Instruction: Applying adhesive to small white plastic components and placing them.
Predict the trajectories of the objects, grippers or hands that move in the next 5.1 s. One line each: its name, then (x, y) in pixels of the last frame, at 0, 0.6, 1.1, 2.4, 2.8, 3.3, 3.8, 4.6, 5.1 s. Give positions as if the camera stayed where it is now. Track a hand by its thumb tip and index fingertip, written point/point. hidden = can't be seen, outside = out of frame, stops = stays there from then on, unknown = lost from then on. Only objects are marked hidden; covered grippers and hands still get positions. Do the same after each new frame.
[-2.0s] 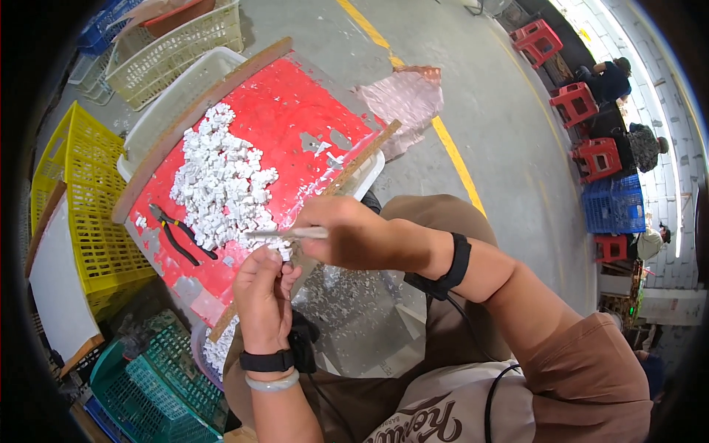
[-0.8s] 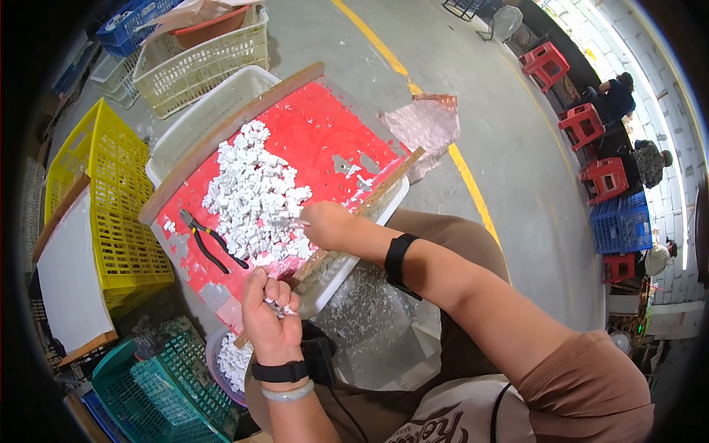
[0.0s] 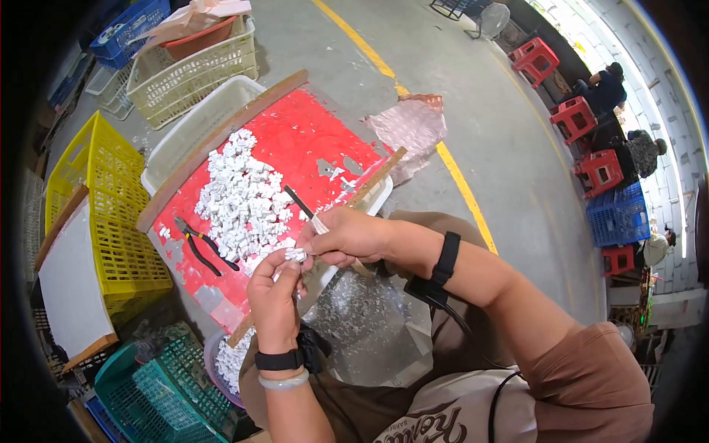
tape-wrapped metal trimming tool: (320, 227) (330, 230) (366, 209) (344, 221) (322, 236) (371, 208) (365, 232) (378, 233) (360, 247)
handful of small white plastic parts: (288, 298) (307, 293) (300, 294) (304, 293) (310, 296) (289, 295) (291, 294) (292, 294) (296, 290)
left hand: (294, 262)/(291, 252) (300, 261)/(296, 252) (291, 262)/(287, 254) (291, 263)/(287, 251) (299, 260)/(309, 252) (277, 266)/(290, 250) (277, 264)/(294, 249) (283, 267)/(297, 251) (288, 266)/(296, 254)
right hand: (313, 255)/(309, 253) (316, 253)/(314, 254) (361, 189)/(348, 220) (331, 234)/(325, 230) (318, 250)/(311, 246) (353, 202)/(343, 224) (339, 246)/(330, 246) (344, 247)/(340, 251) (333, 256)/(323, 253)

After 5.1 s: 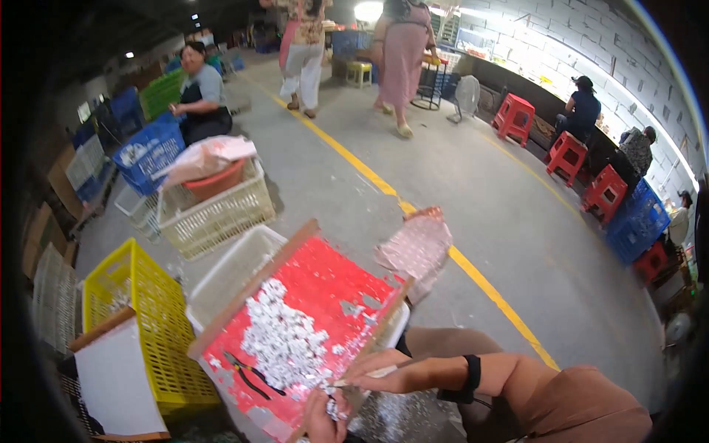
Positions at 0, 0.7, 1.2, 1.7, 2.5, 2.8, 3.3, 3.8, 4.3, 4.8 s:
tape-wrapped metal trimming tool: (379, 373) (377, 354) (374, 360) (381, 355) (388, 374) (386, 390) (387, 387) (384, 361) (362, 332) (330, 346)
handful of small white plastic parts: (335, 409) (324, 400) (332, 403) (326, 407) (333, 408) (332, 408) (331, 407) (325, 409) (315, 407) (304, 410)
small white plastic part: (329, 389) (314, 381) (322, 383) (317, 384) (326, 386) (325, 389) (326, 389) (319, 387) hidden hidden
left hand: (325, 392)/(331, 382) (302, 383)/(315, 375) (317, 386)/(322, 375) (311, 388)/(318, 374) (319, 389)/(327, 376) (317, 389)/(326, 378) (316, 389)/(326, 379) (313, 391)/(319, 377) (295, 390)/(307, 389) (290, 397)/(292, 384)
right hand: (359, 383)/(351, 381) (358, 371)/(351, 365) (364, 370)/(358, 370) (361, 367)/(357, 372) (366, 388)/(357, 384) (365, 395)/(356, 393) (361, 392)/(352, 388) (361, 372)/(359, 374) (355, 341)/(358, 343) (335, 352)/(336, 342)

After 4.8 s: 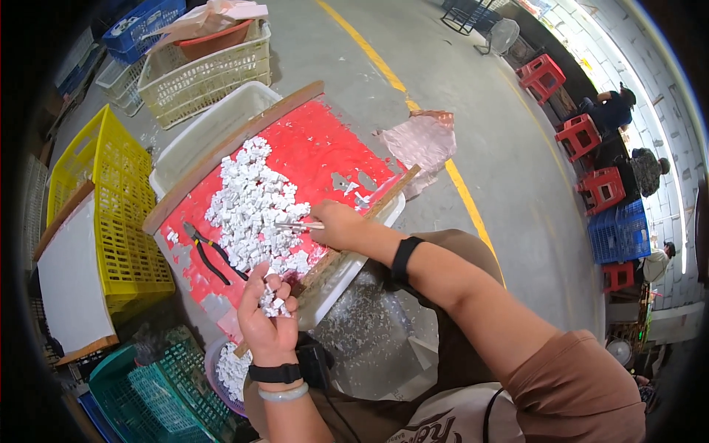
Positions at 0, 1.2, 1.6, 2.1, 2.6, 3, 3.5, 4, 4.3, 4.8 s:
tape-wrapped metal trimming tool: (311, 226) (333, 252) (345, 252) (335, 268) (369, 229) (343, 261) (362, 251) (383, 234) (390, 245) (388, 282)
handful of small white plastic parts: (273, 302) (313, 305) (314, 307) (319, 310) (318, 300) (329, 313) (314, 305) (306, 301) (309, 304) (312, 303)
left hand: (258, 283)/(264, 265) (306, 273)/(314, 272) (309, 277)/(310, 271) (314, 279)/(317, 275) (312, 270)/(318, 265) (328, 284)/(339, 286) (303, 273)/(319, 275) (294, 274)/(308, 268) (295, 274)/(312, 274) (300, 272)/(317, 277)
right hand: (317, 233)/(319, 222) (330, 271)/(324, 269) (337, 267)/(337, 268) (336, 271)/(338, 266) (364, 256)/(360, 258) (336, 278)/(335, 275) (359, 213)/(341, 257) (353, 254)/(344, 252) (357, 265)/(346, 255) (353, 277)/(345, 275)

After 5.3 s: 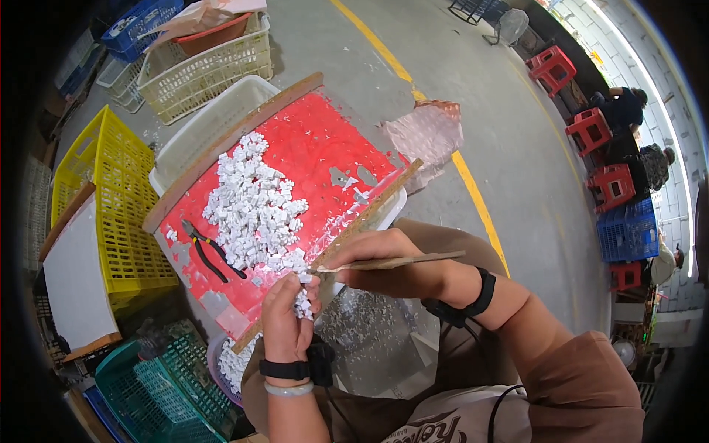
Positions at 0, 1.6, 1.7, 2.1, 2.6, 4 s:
tape-wrapped metal trimming tool: (383, 264) (399, 248) (403, 242) (390, 227) (399, 234) (384, 253)
handful of small white plastic parts: (304, 305) (248, 426) outside hidden hidden outside
left hand: (289, 273)/(308, 276) (221, 413)/(236, 413) outside outside outside outside
right hand: (349, 278)/(338, 271) (357, 247)/(342, 242) (366, 242)/(351, 240) (358, 230)/(346, 236) (373, 236)/(365, 243) (352, 261)/(343, 268)

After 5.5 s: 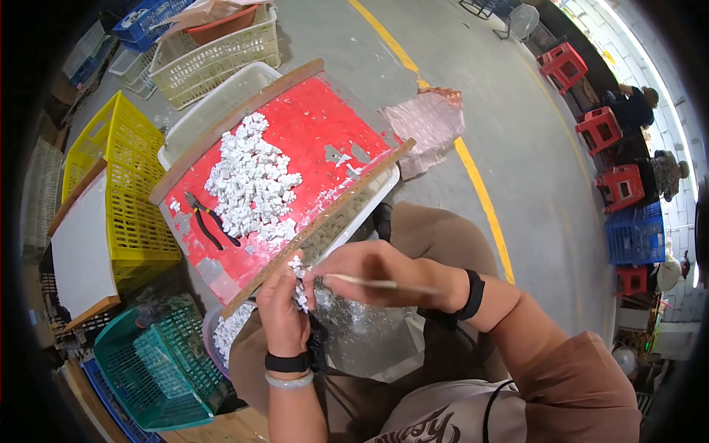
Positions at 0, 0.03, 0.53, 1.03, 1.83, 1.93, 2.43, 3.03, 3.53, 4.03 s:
tape-wrapped metal trimming tool: (374, 284) (362, 271) (384, 262) (379, 287) (373, 294) (373, 301) (368, 249) (382, 271) (379, 280) (372, 293)
right hand: (336, 282)/(319, 270) (337, 277)/(321, 267) (346, 276)/(328, 266) (342, 288)/(327, 279) (344, 293)/(331, 289) (341, 292)/(331, 290) (347, 265)/(334, 261) (346, 278)/(330, 277) (342, 281)/(327, 278) (345, 286)/(329, 277)

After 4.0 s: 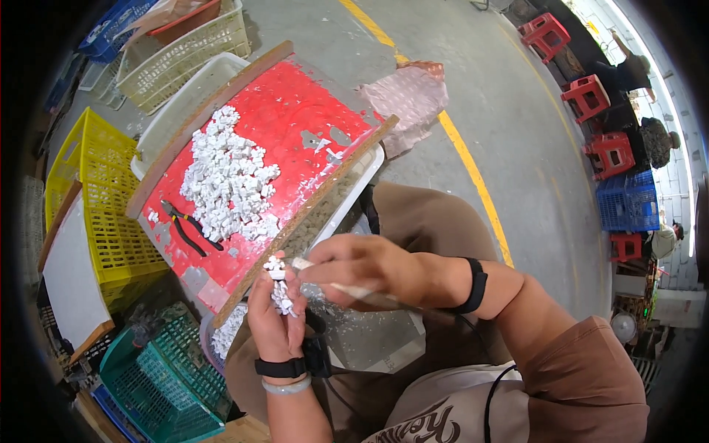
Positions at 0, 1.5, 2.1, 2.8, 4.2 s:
tape-wrapped metal trimming tool: (366, 295) (369, 213) (378, 220) (376, 241) (382, 276)
handful of small white plastic parts: (282, 297) (284, 292) (293, 300) (298, 302) (298, 304)
left hand: (266, 272)/(279, 254) (269, 267)/(286, 248) (286, 270)/(278, 245) (285, 268)/(273, 250) (286, 273)/(279, 260)
right hand: (335, 290)/(315, 284) (328, 235)/(311, 233) (331, 233)/(318, 234) (324, 258)/(317, 257) (329, 282)/(325, 273)

